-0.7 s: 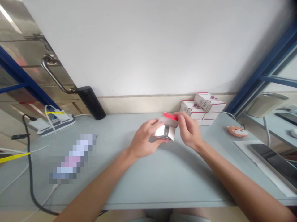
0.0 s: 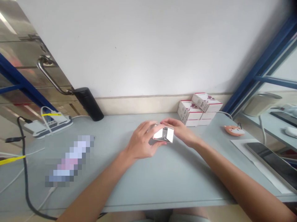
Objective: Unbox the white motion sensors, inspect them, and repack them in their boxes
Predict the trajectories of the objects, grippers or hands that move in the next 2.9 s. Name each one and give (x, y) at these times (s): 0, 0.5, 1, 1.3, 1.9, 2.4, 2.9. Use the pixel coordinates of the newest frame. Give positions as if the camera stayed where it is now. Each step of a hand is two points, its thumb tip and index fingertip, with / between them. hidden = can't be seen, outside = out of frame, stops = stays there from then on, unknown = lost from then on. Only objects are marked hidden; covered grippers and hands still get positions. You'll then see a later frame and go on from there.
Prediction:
small white and red cardboard box: (163, 134) (153, 128) (149, 126) (151, 129) (139, 117) (139, 122) (143, 123)
white motion sensor in clear plastic bag: hidden hidden hidden hidden (177, 107) (170, 114) (168, 117)
left hand: (165, 141)/(165, 127) (157, 131)/(151, 123) (156, 130)/(149, 131) (158, 134)/(153, 132) (145, 120)/(130, 110) (139, 121)/(135, 116) (143, 119)/(143, 119)
right hand: (162, 123)/(161, 127) (161, 133)/(153, 126) (163, 123)/(161, 121) (160, 125)/(159, 124) (194, 101)/(192, 106) (184, 106)/(186, 113) (180, 109)/(184, 117)

